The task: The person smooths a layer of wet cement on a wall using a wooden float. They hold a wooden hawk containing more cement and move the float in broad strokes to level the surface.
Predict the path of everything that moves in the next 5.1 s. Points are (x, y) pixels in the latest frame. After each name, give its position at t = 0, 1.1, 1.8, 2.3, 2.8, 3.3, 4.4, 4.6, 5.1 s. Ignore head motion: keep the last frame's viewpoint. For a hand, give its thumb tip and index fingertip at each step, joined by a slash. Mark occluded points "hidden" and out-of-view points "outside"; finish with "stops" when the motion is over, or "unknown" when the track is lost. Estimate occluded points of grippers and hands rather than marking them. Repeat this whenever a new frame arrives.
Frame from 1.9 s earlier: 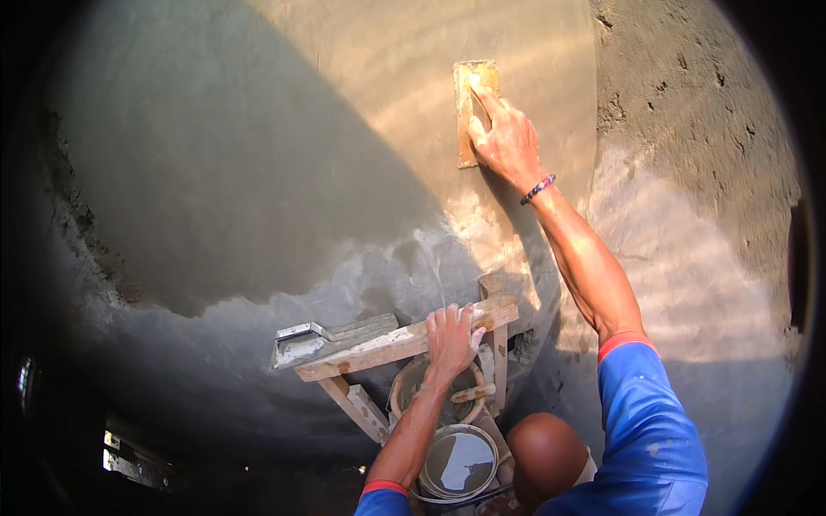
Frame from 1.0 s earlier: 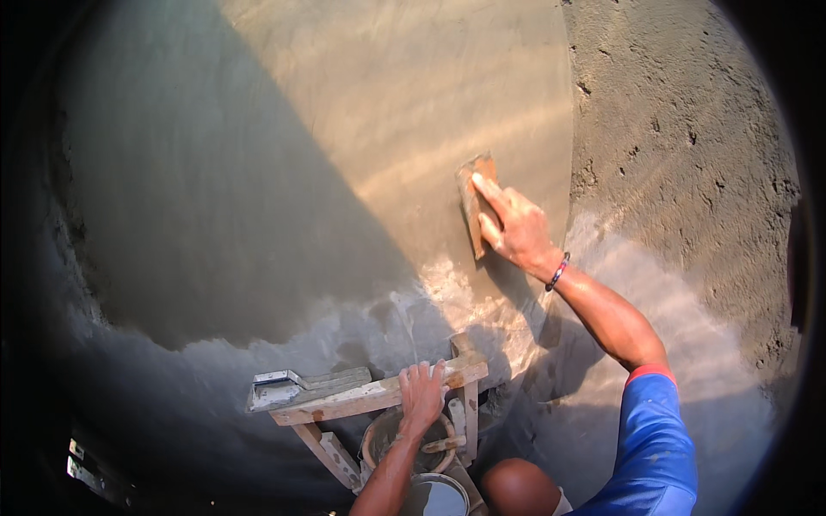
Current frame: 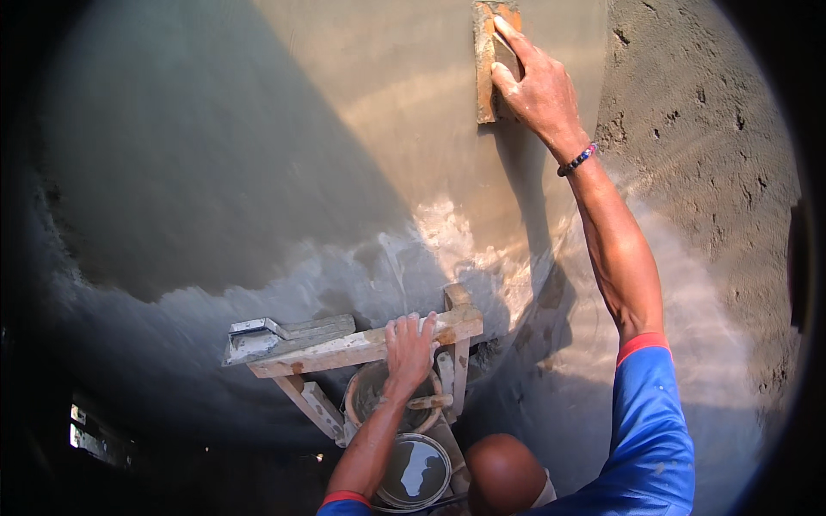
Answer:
orange-brown wooden float: (498, 62) (546, 312) (410, 409) (406, 413) (494, 389) (567, 165) (573, 153) (563, 150) (572, 126)
left hand: (437, 344)/(433, 315) (420, 336)/(433, 306) (439, 345)/(446, 308) (430, 347)/(433, 310) (428, 350)/(421, 321) (427, 359)/(424, 315) (424, 366)/(420, 314) stops
right hand: (499, 65)/(499, 21) (549, 311)/(553, 273) (384, 393)/(381, 387) (393, 403)/(390, 404) (504, 380)/(487, 371) (572, 173)/(593, 149) (573, 160)/(595, 147) (563, 159)/(586, 144) (576, 132)/(591, 106)

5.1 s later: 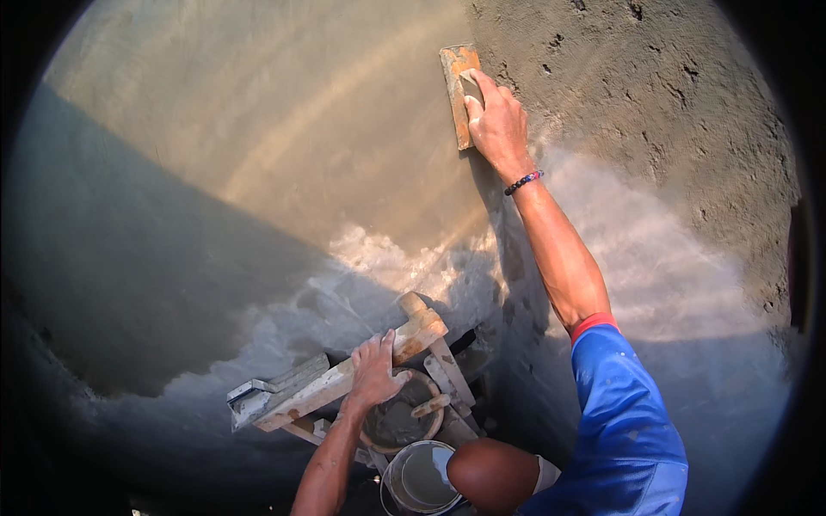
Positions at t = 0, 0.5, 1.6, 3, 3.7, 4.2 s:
orange-brown wooden float: (465, 97) (495, 218) (374, 231) (437, 206) (479, 152) (349, 244)
right hand: (470, 101)/(477, 67) (501, 223)/(514, 195) (387, 243)/(388, 204) (449, 216)/(447, 191) (483, 156)/(498, 134) (372, 259)/(355, 226)

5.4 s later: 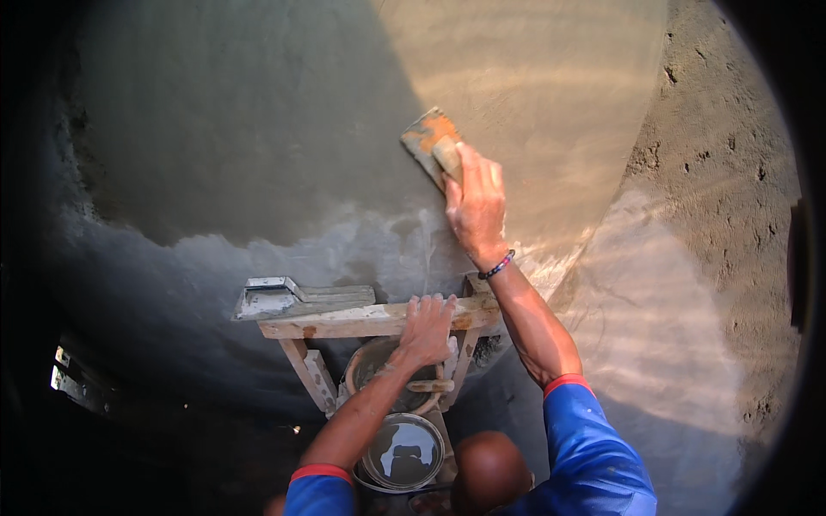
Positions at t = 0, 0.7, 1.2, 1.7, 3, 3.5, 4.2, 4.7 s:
orange-brown wooden float: (440, 152) (440, 240) (473, 156) (594, 85) (454, 182) (497, 184) (566, 26) (615, 71)
right hand: (448, 179)/(460, 145) (453, 254)/(438, 232) (488, 183)/(493, 150) (599, 85)/(616, 76) (462, 207)/(465, 174) (500, 199)/(507, 169) (568, 24)/(590, 14) (613, 69)/(631, 64)

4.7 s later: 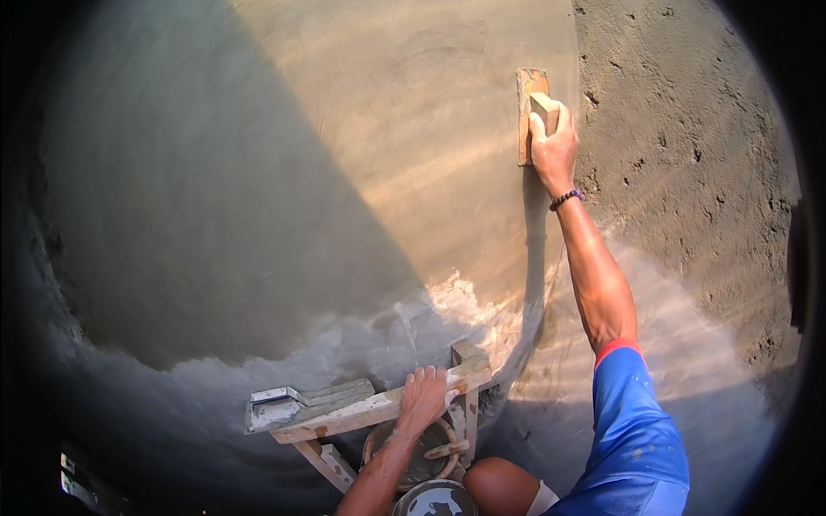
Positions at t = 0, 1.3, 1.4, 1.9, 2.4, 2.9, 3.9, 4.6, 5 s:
orange-brown wooden float: (536, 116) (486, 34) (509, 55) (498, 20) (443, 116) (536, 261) (534, 243) (532, 194) (511, 269)
right hand: (533, 115)/(548, 103) (488, 46)/(505, 29) (509, 60)/(526, 47) (496, 28)/(519, 17) (467, 131)/(486, 104) (533, 266)/(550, 260) (531, 249)/(550, 227) (533, 199)/(539, 169) (512, 273)/(519, 249)

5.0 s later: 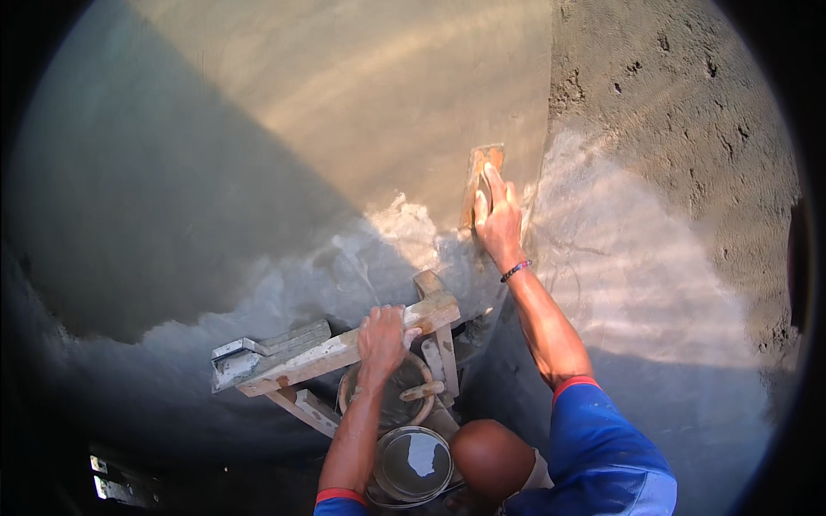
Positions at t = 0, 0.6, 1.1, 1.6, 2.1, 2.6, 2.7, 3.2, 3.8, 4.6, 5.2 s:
orange-brown wooden float: (483, 188) (437, 120) (423, 66) (458, 156) (468, 212) (462, 237) (470, 240) (478, 202) (429, 139) (477, 226) (506, 224)
right hand: (484, 194)/(490, 165) (440, 132)/(439, 95) (439, 80)/(430, 43) (459, 172)/(456, 131) (475, 221)/(463, 193) (467, 242)/(463, 216) (475, 241)/(473, 213) (475, 211)/(478, 181) (434, 154)/(429, 115) (478, 233)/(474, 205) (506, 224)/(511, 194)

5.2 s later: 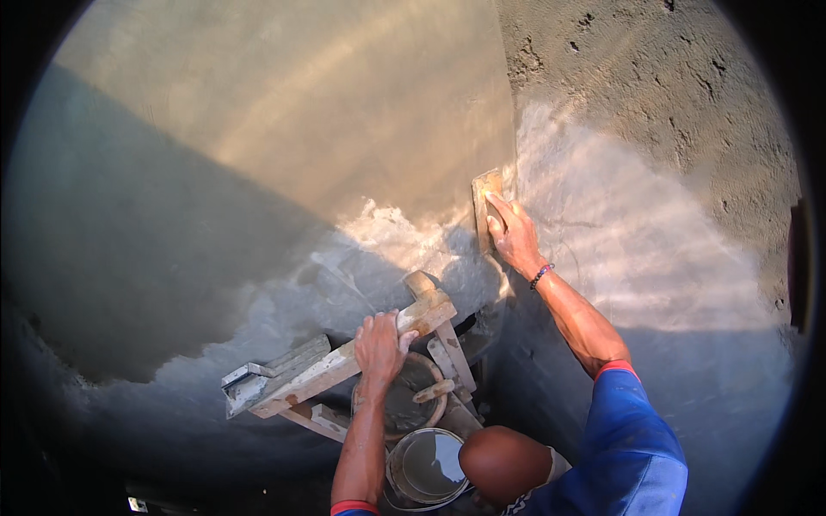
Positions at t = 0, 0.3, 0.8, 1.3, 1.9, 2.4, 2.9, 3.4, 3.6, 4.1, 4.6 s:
orange-brown wooden float: (490, 212) (467, 30) (499, 234) (498, 259) (505, 249) (466, 171) (425, 134) (523, 305) (504, 340) (433, 418) (419, 414)
right hand: (491, 211)/(491, 179) (472, 26)/(470, 4) (498, 234)/(504, 206) (499, 256)/(502, 230) (508, 246)/(511, 218) (465, 180)/(468, 144) (440, 151)/(431, 116) (524, 308)/(520, 283) (496, 339)/(486, 325) (422, 418)/(420, 417) (391, 400)/(387, 397)

